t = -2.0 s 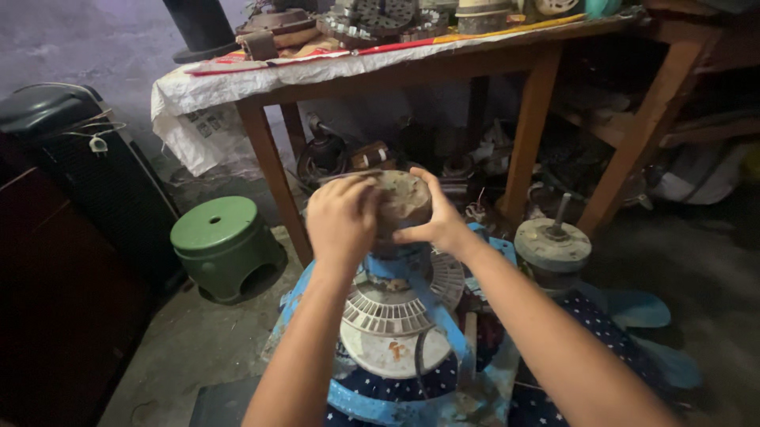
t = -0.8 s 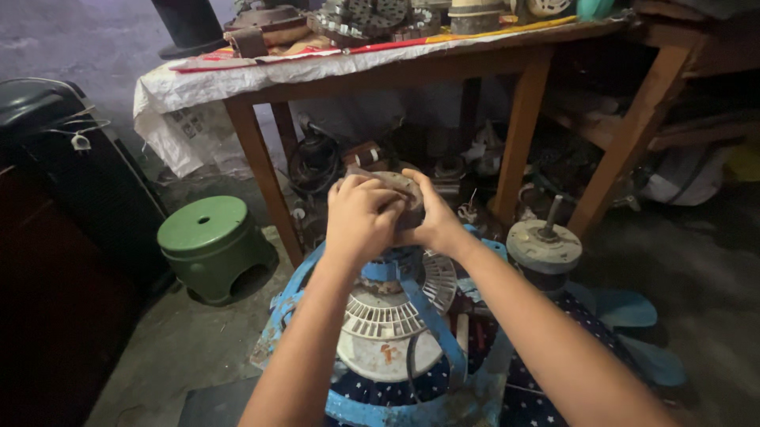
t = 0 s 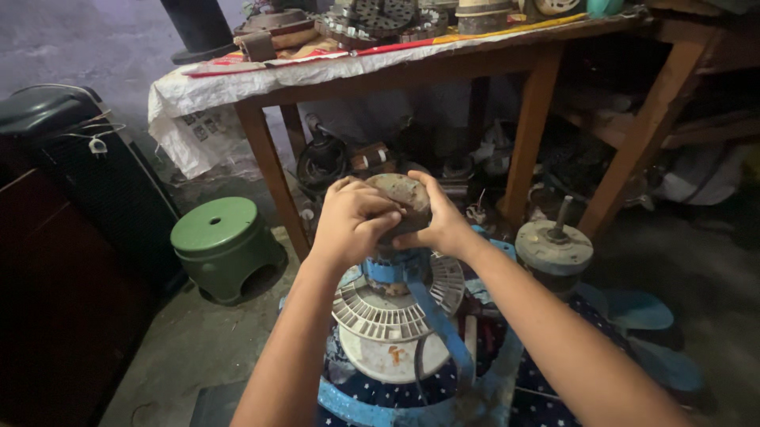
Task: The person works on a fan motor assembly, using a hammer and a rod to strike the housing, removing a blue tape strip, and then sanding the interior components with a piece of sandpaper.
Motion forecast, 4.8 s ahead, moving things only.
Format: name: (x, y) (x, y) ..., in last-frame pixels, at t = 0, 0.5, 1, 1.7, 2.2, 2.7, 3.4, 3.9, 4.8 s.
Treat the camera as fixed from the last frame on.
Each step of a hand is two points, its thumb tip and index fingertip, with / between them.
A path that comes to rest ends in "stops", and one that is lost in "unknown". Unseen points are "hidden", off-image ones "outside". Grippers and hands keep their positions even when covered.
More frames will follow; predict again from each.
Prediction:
brown sandpaper piece: (355, 182) (355, 186) (386, 201) (375, 194) (350, 198) (363, 202) (344, 195) (365, 196) (343, 208)
left hand: (395, 218)/(394, 213) (360, 198)/(358, 190) (407, 231)/(411, 215) (384, 192)/(374, 183) (350, 204)/(344, 192) (361, 212)/(366, 199) (346, 209)/(344, 197) (377, 208)/(372, 193) (331, 206)/(341, 209)

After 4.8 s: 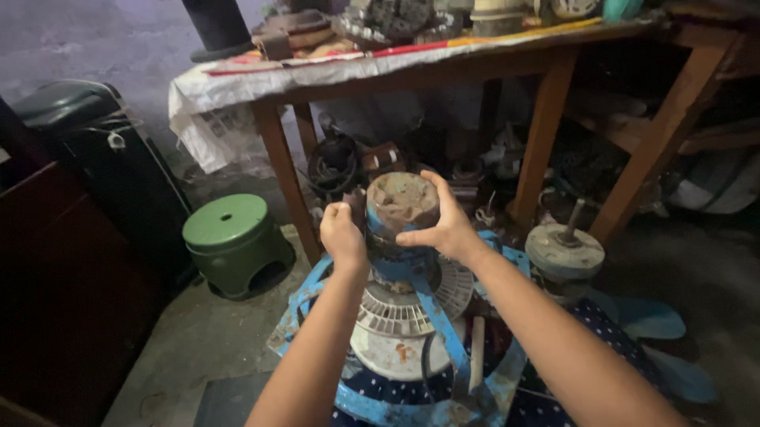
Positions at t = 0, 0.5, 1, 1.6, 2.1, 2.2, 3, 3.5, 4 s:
brown sandpaper piece: (354, 206) (341, 190) (403, 181) (424, 193) (421, 194) (427, 181) (439, 186) stops
left hand: (343, 203)/(352, 207) (309, 182)/(327, 182) (399, 186)/(388, 172) (435, 241)/(385, 174) (429, 235)/(374, 183) (431, 235)/(379, 183) (419, 239)/(369, 187) (430, 236)/(375, 184) (425, 239)/(374, 186)
right hand: (399, 242)/(422, 170) (417, 233)/(411, 167) (411, 193)/(417, 172) (422, 201)/(419, 187) (418, 200)/(418, 190) (427, 196)/(421, 183) (400, 220)/(395, 217) (447, 188)/(439, 187) (440, 194)/(434, 183)

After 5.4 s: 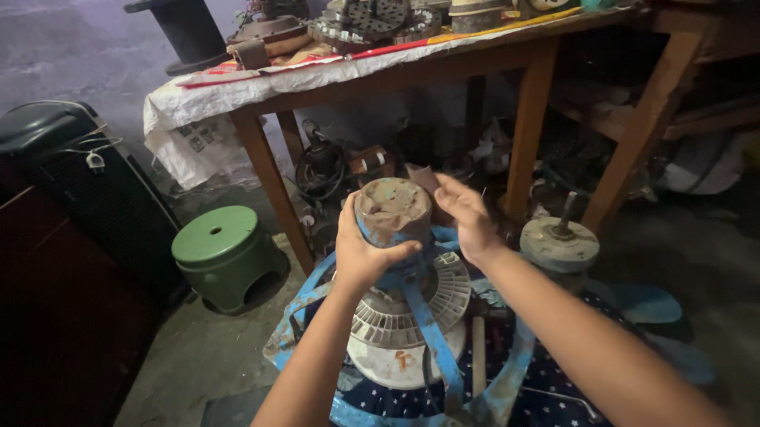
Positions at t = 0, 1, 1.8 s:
brown sandpaper piece: (424, 183) (394, 188) (413, 186)
right hand: (439, 188)/(420, 176) (399, 209)/(391, 194) (419, 200)/(407, 190)

